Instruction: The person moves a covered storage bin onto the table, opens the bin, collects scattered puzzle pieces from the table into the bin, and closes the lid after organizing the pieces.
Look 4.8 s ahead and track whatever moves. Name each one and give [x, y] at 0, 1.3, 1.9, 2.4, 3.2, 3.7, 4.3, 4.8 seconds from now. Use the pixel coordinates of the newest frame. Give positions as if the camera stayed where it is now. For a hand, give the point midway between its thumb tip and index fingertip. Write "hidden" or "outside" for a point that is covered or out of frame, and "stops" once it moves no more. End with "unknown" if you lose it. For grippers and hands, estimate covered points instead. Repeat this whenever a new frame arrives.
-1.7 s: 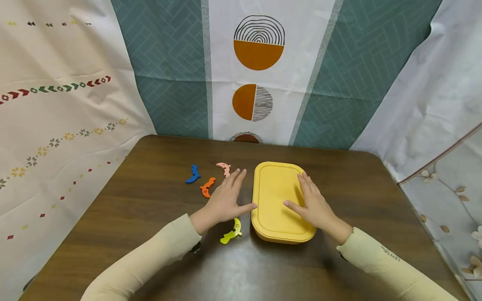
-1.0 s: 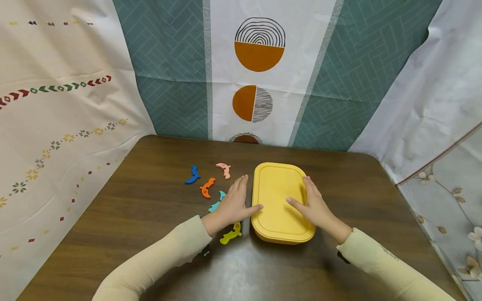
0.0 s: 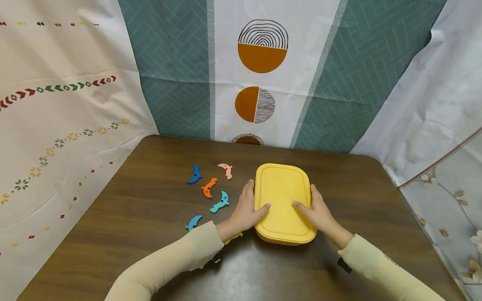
yellow bin lid: [284, 202] [283, 202] [281, 201] [281, 199] [283, 197] [286, 196] [290, 197] [297, 197]
right hand: [303, 192] [302, 195] [300, 195] [299, 194] [302, 193] [305, 191] [310, 192] [315, 191]

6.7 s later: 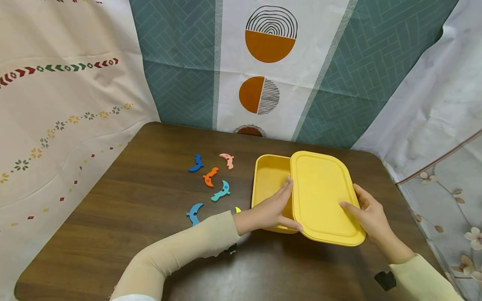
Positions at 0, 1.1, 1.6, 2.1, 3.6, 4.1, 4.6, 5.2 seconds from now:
yellow bin lid: [325, 197] [340, 200] [344, 202] [346, 204] [364, 215] [362, 221] [357, 223] [349, 222]
left hand: [296, 203] [313, 207] [317, 210] [320, 213] [343, 227] [341, 232] [334, 235] [326, 234]
right hand: [346, 193] [360, 195] [365, 197] [368, 199] [384, 211] [382, 217] [378, 217] [366, 217]

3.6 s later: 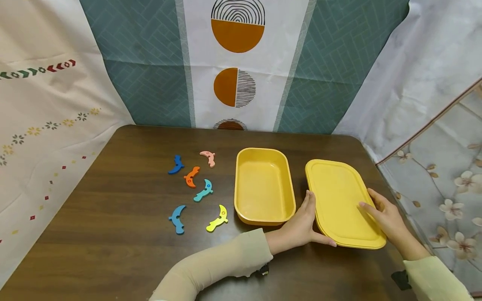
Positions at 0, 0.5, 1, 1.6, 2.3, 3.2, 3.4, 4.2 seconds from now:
yellow bin lid: [343, 202] [342, 208] [338, 210] [330, 210] [325, 209] stops
left hand: [323, 216] [323, 221] [317, 224] [309, 224] [307, 223] [314, 230] [317, 232] [310, 231]
right hand: [364, 195] [362, 201] [358, 201] [348, 203] [343, 205] [346, 201] [345, 200] [328, 198]

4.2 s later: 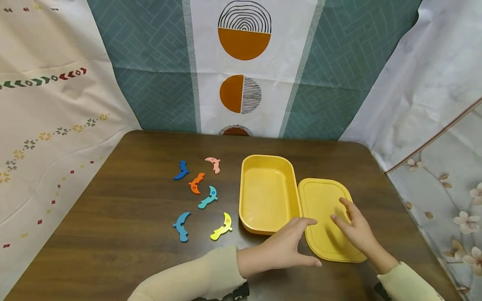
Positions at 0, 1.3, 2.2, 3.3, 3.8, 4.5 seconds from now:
left hand: [317, 241] [230, 169] [213, 181] [210, 202] [208, 202] [204, 204]
right hand: [335, 207] [306, 208] [294, 211] [292, 215] stops

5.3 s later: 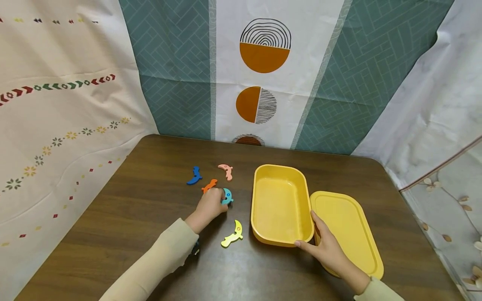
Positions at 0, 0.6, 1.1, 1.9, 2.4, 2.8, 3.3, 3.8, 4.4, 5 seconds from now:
turquoise knife-shaped toy piece: [226, 199] [233, 194] [240, 190] [260, 192] [271, 200] [277, 210] [280, 218] [281, 225] stops
left hand: [219, 205] [227, 202] [235, 198] [256, 198] [267, 206] [271, 215] [273, 223] [270, 227] [271, 230] [279, 220]

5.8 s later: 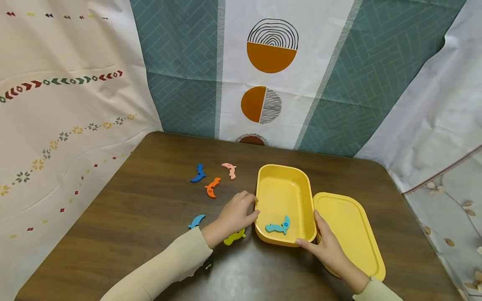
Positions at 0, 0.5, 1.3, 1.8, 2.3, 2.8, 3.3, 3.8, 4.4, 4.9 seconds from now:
yellow knife-shaped toy piece: [246, 228] [246, 228] [244, 226] [243, 224] [243, 226] [248, 229] [255, 218] [256, 208] [262, 206] [274, 202]
left hand: [256, 208] [243, 224] [234, 238] [233, 239] [232, 240] [233, 241] [237, 232] [241, 225] [250, 219] [264, 215]

